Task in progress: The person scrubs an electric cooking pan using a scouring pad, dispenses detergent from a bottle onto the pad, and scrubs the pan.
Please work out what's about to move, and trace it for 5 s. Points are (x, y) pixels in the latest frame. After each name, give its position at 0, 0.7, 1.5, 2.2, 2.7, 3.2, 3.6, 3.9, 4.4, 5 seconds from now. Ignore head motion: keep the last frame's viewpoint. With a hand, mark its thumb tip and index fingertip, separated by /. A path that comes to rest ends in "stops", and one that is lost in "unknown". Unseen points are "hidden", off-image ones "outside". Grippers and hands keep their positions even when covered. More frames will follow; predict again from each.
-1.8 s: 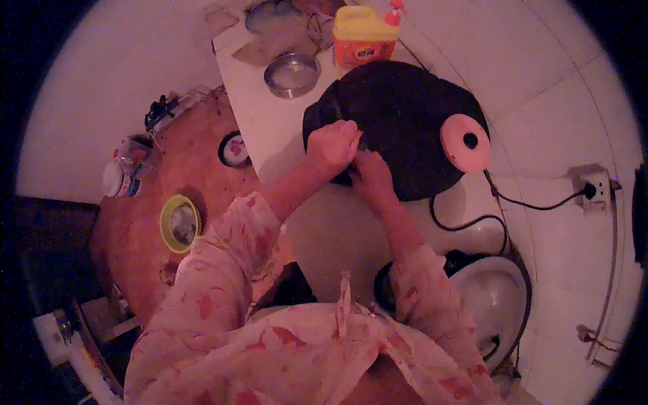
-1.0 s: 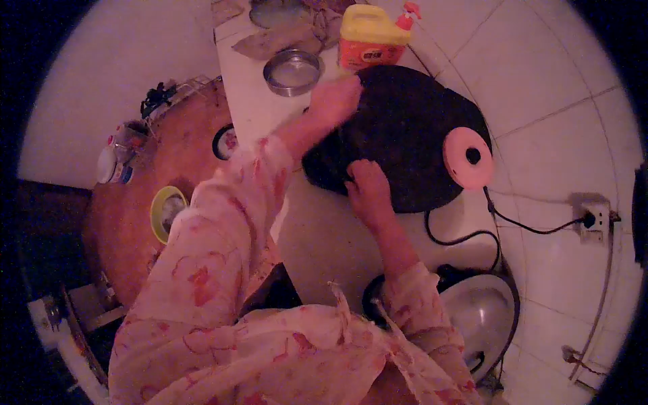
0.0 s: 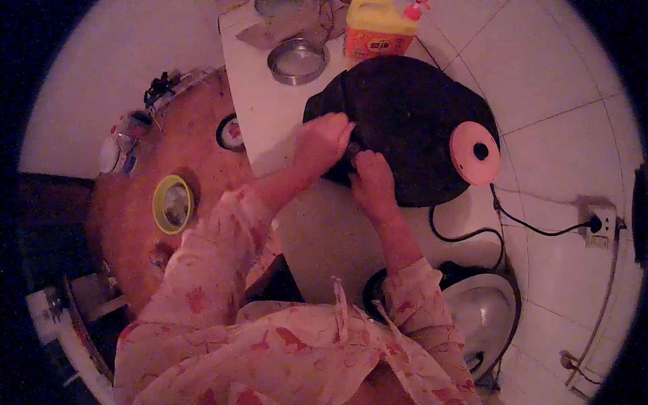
steel wool scouring pad: (352, 146) hidden hidden hidden (345, 68) (328, 72) (311, 76) (333, 125) (340, 102) (344, 117)
left hand: (351, 128)/(341, 128) (348, 74)/(341, 74) (348, 59)/(340, 63) (348, 74)/(340, 75) (338, 60)/(333, 63) (349, 41)/(354, 50) (293, 57)/(313, 62) (332, 123)/(329, 110) (342, 105)/(332, 99) (344, 114)/(334, 107)

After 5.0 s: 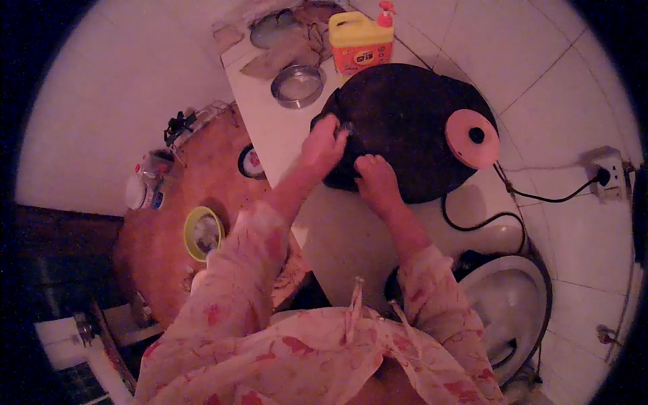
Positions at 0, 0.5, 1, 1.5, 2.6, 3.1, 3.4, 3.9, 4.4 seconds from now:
steel wool scouring pad: (345, 130) (340, 117) (327, 103) (316, 89) (322, 102) (320, 100) (324, 86) (332, 80) (341, 149)
black electric cooking pan: (404, 133) (406, 131) (397, 127) (381, 122) (384, 124) (384, 123) (381, 123) (379, 125) (387, 131)
left hand: (344, 127)/(335, 122) (340, 123)/(331, 117) (328, 108)/(323, 111) (319, 94)/(316, 98) (323, 104)/(321, 109) (324, 100)/(325, 106) (324, 88)/(325, 95) (331, 80)/(331, 82) (332, 143)/(329, 146)

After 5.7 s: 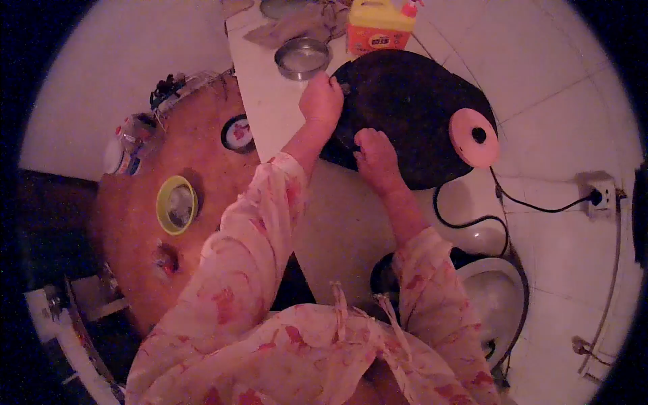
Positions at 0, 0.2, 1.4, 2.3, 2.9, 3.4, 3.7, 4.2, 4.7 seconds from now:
steel wool scouring pad: (343, 88) (357, 127) (326, 112) (319, 112) (319, 107) (318, 86) (319, 83) (319, 104) (318, 106)
black electric cooking pan: (406, 118) (400, 118) (390, 115) (383, 111) stops
left hand: (339, 84)/(332, 90) (352, 115)/(344, 116) (326, 114)/(318, 106) (318, 116)/(316, 111) (318, 112)/(316, 109) (317, 93)/(318, 89) (317, 87)/(319, 83) (317, 104)/(318, 101) (319, 108)/(320, 104)
right hand: (359, 153)/(360, 142) (359, 154)/(359, 142) (356, 155)/(356, 142) (356, 155)/(354, 143) (343, 128)/(357, 133) (340, 122)/(354, 126) stops

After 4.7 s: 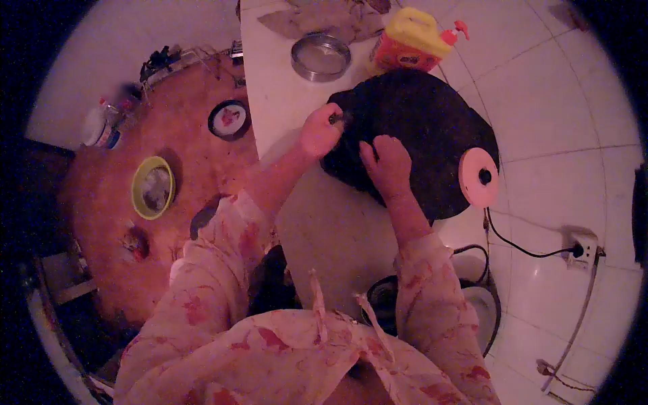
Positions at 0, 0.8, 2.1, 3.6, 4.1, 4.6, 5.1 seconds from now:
steel wool scouring pad: (339, 118) (353, 77) (343, 137) (335, 112) (345, 114) (338, 112) (344, 115)
left hand: (341, 122)/(342, 116) (348, 82)/(351, 79) (343, 140)/(344, 135) (338, 117)/(333, 113) (347, 117)/(341, 113) (341, 115)/(336, 111) (345, 121)/(339, 116)
right hand: (363, 144)/(377, 152) (363, 144)/(377, 152) (366, 134)/(374, 142) (362, 128)/(366, 136) (363, 124)/(366, 130) stops

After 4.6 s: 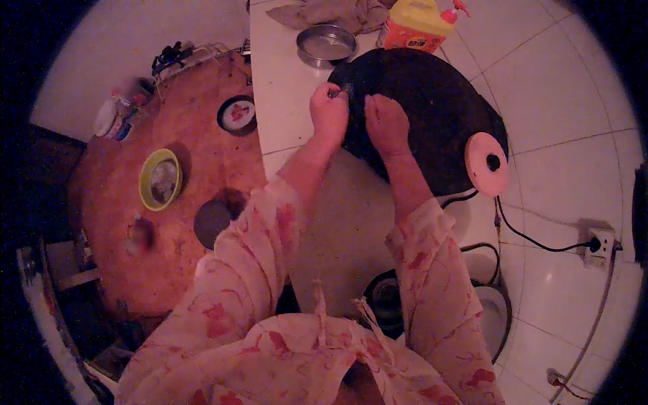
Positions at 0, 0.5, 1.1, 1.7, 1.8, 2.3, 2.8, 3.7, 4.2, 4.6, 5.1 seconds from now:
steel wool scouring pad: (341, 92) (348, 96) (358, 127) (341, 96) (341, 91) (349, 109) (342, 88) (336, 89) (334, 102) (338, 115) (340, 95)
left hand: (345, 95)/(339, 92) (348, 102)/(342, 97) (361, 121)/(357, 113) (347, 98)/(343, 94) (343, 92)/(341, 90) (354, 107)/(349, 105) (344, 88)/(339, 84) (337, 90)/(333, 88) (336, 101)/(332, 99) (340, 118)/(337, 115) (341, 99)/(337, 93)
right hand: (366, 99)/(373, 108) (370, 98)/(374, 109) (371, 98)/(374, 107) (370, 99)/(372, 104) (369, 97)/(371, 104) (368, 95)/(370, 103) (370, 96)/(373, 105) (367, 123)/(372, 130) (367, 120)/(374, 131) (365, 117)/(373, 127) (369, 116)/(374, 121)

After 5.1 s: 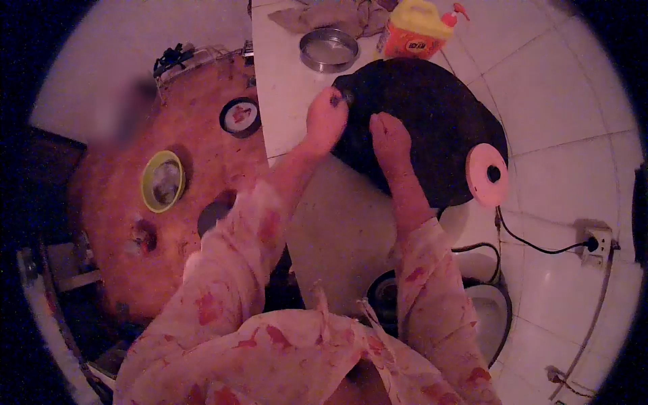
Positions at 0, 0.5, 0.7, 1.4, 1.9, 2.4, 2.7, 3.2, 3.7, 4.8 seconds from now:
steel wool scouring pad: (341, 99) (356, 146) (356, 134) (328, 128) (367, 132) (242, 191) (197, 191) (183, 171) (174, 117) (183, 73)
black electric cooking pan: (419, 131) (415, 131) (414, 131) (416, 129) (417, 133) (412, 132) (404, 135) (411, 131) stops
yellow and orange detergent pump bottle: (417, 32) (417, 32) (417, 32) (417, 32) (417, 32) (417, 32) (417, 32) (417, 32) (417, 32) outside
left hand: (343, 103)/(339, 97) (355, 136)/(349, 131) (362, 132)/(357, 127) (331, 115)/(327, 111) (369, 134)/(363, 127) (241, 187)/(241, 177) (189, 183)/(197, 178) (182, 168)/(188, 165) (173, 111)/(183, 112) (178, 64)/(186, 65)
right hand: (370, 120)/(375, 124) (372, 118)/(371, 122) (374, 120)/(371, 120) (372, 119)/(371, 120) (389, 116)/(383, 122) (386, 120)/(384, 124) (388, 123)/(384, 133) (393, 116)/(395, 122) (396, 58)/(409, 51) outside

